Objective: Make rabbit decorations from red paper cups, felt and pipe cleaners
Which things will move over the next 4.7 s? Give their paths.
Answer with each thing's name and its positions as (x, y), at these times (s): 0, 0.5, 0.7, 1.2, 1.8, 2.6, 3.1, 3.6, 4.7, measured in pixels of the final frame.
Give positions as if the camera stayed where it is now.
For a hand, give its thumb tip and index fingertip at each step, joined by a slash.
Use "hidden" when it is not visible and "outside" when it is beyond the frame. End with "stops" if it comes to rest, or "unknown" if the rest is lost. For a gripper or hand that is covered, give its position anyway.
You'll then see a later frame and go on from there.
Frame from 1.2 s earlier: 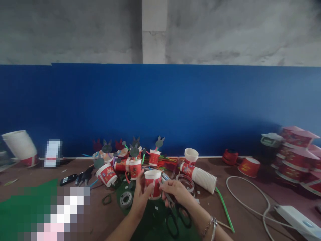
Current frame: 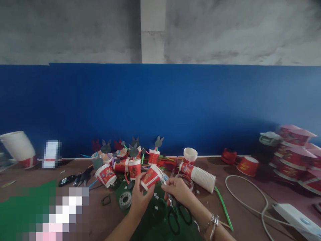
black-handled scissors: (174, 208) (169, 192) (169, 191) (175, 205) (169, 192) (162, 191) (163, 192) (165, 197) (169, 214)
left hand: (152, 184)/(146, 174) (152, 183)/(148, 174) (152, 184)/(144, 172) (147, 179)/(141, 173) (147, 177)/(153, 179) (150, 185)/(152, 185) (150, 186)/(149, 183) (149, 186)/(150, 185) (151, 186)/(150, 187)
right hand: (160, 185)/(167, 190) (167, 187)/(167, 191) (166, 188)/(168, 193) (162, 185)/(167, 188) (163, 188)/(163, 191) (159, 190)/(158, 190) (159, 190)/(159, 191) (157, 188)/(161, 190) (158, 195)/(162, 193)

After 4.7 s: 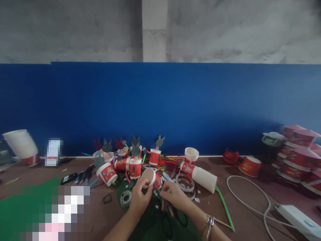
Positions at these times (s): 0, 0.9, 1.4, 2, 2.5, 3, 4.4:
black-handled scissors: (170, 213) (176, 215) (178, 211) (178, 212) (177, 209) (176, 210) (176, 205)
right hand: (159, 194)/(163, 193) (167, 198)/(167, 195) (165, 198)/(168, 195) (165, 197)/(169, 196) (164, 195)/(168, 195) (162, 194)/(166, 197) (162, 191)/(167, 199)

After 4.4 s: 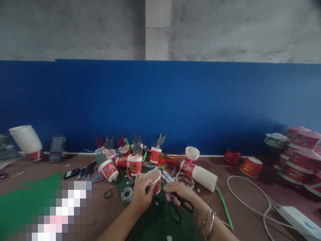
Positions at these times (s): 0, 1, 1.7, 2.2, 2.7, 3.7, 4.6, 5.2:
black-handled scissors: (176, 202) (167, 192) (167, 192) (175, 210) (174, 203) (166, 193) (173, 206) (174, 214)
right hand: (162, 188)/(167, 196) (167, 194)/(165, 193) (166, 193)/(165, 193) (164, 192)/(164, 193) (161, 188)/(166, 194) (166, 194)/(165, 193) (160, 189)/(164, 194) (163, 193)/(164, 194)

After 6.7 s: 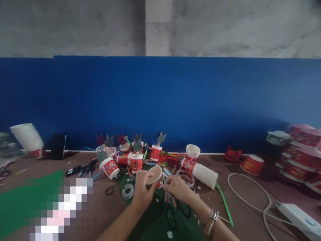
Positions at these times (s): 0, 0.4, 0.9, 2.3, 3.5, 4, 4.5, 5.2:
red paper cup: (155, 177) (154, 177) (154, 171) (155, 178) (154, 181) (159, 193) (159, 195) (159, 196)
black-handled scissors: (174, 206) (171, 200) (175, 197) hidden hidden hidden hidden hidden
wooden stick: (222, 219) (222, 219) (222, 219) (222, 219) (188, 194) (173, 179) stops
left hand: (155, 181)/(153, 177) (154, 179)/(144, 164) (156, 180)/(146, 166) (147, 171)/(150, 174) (147, 170)/(154, 181) (153, 176)/(157, 182) (153, 176)/(157, 183) (154, 177)/(159, 185)
right hand: (161, 186)/(166, 186) (162, 179)/(166, 183) (164, 175)/(168, 181) (185, 179)/(180, 175) (177, 169)/(173, 169) (183, 159)/(181, 161) (182, 160)/(179, 161) (181, 161)/(179, 162)

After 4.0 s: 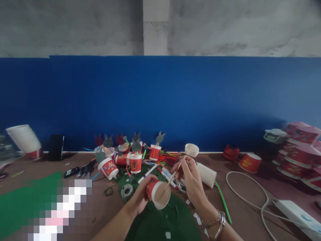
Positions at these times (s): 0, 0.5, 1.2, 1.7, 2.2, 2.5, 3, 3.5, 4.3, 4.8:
red paper cup: (158, 193) (159, 194) (159, 196) (158, 196) (157, 195) (162, 192) (165, 197) (158, 180) (160, 185) (154, 180)
wooden stick: (172, 179) (171, 179) (171, 181) (170, 179) (170, 173) (174, 173) (172, 170) (175, 173) (176, 179) (188, 190)
left hand: (152, 176)/(156, 182) (152, 176)/(156, 183) (153, 177)/(158, 185) (154, 177)/(157, 185) (154, 176)/(155, 183) (155, 176)/(160, 181) (169, 215)/(166, 181) (161, 189)/(154, 171) (168, 202)/(161, 174) (162, 190)/(154, 171)
right hand: (182, 158)/(180, 161) (180, 159)/(178, 160) (179, 160)/(177, 161) (177, 162)/(175, 161) (174, 164)/(171, 165) (177, 161)/(176, 161) (168, 168)/(168, 171) (179, 160)/(181, 168) (167, 172)/(162, 171) (174, 182)/(171, 187)

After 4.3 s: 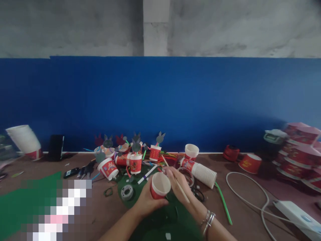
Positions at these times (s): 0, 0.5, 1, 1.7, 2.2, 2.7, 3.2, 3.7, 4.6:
red paper cup: (160, 186) (154, 180) (154, 180) (158, 187) (153, 181) (165, 187) (151, 182) (154, 182) (159, 183)
wooden stick: (176, 180) (188, 191) (187, 193) (177, 202) (159, 180) (162, 196) (174, 171) (180, 174) (195, 182)
left hand: (168, 203)/(161, 175) (162, 191)/(154, 172) (163, 192)/(154, 170) (169, 199)/(161, 174) (161, 188)/(152, 172) (171, 203)/(161, 173) (161, 186)/(157, 176) (162, 187)/(156, 176) (163, 195)/(159, 173)
right hand: (167, 172)/(162, 172) (174, 182)/(172, 188) (173, 183)/(171, 189) (167, 187)/(164, 193) (171, 177)/(167, 173) (167, 170)/(165, 177) (180, 163)/(181, 167) unknown

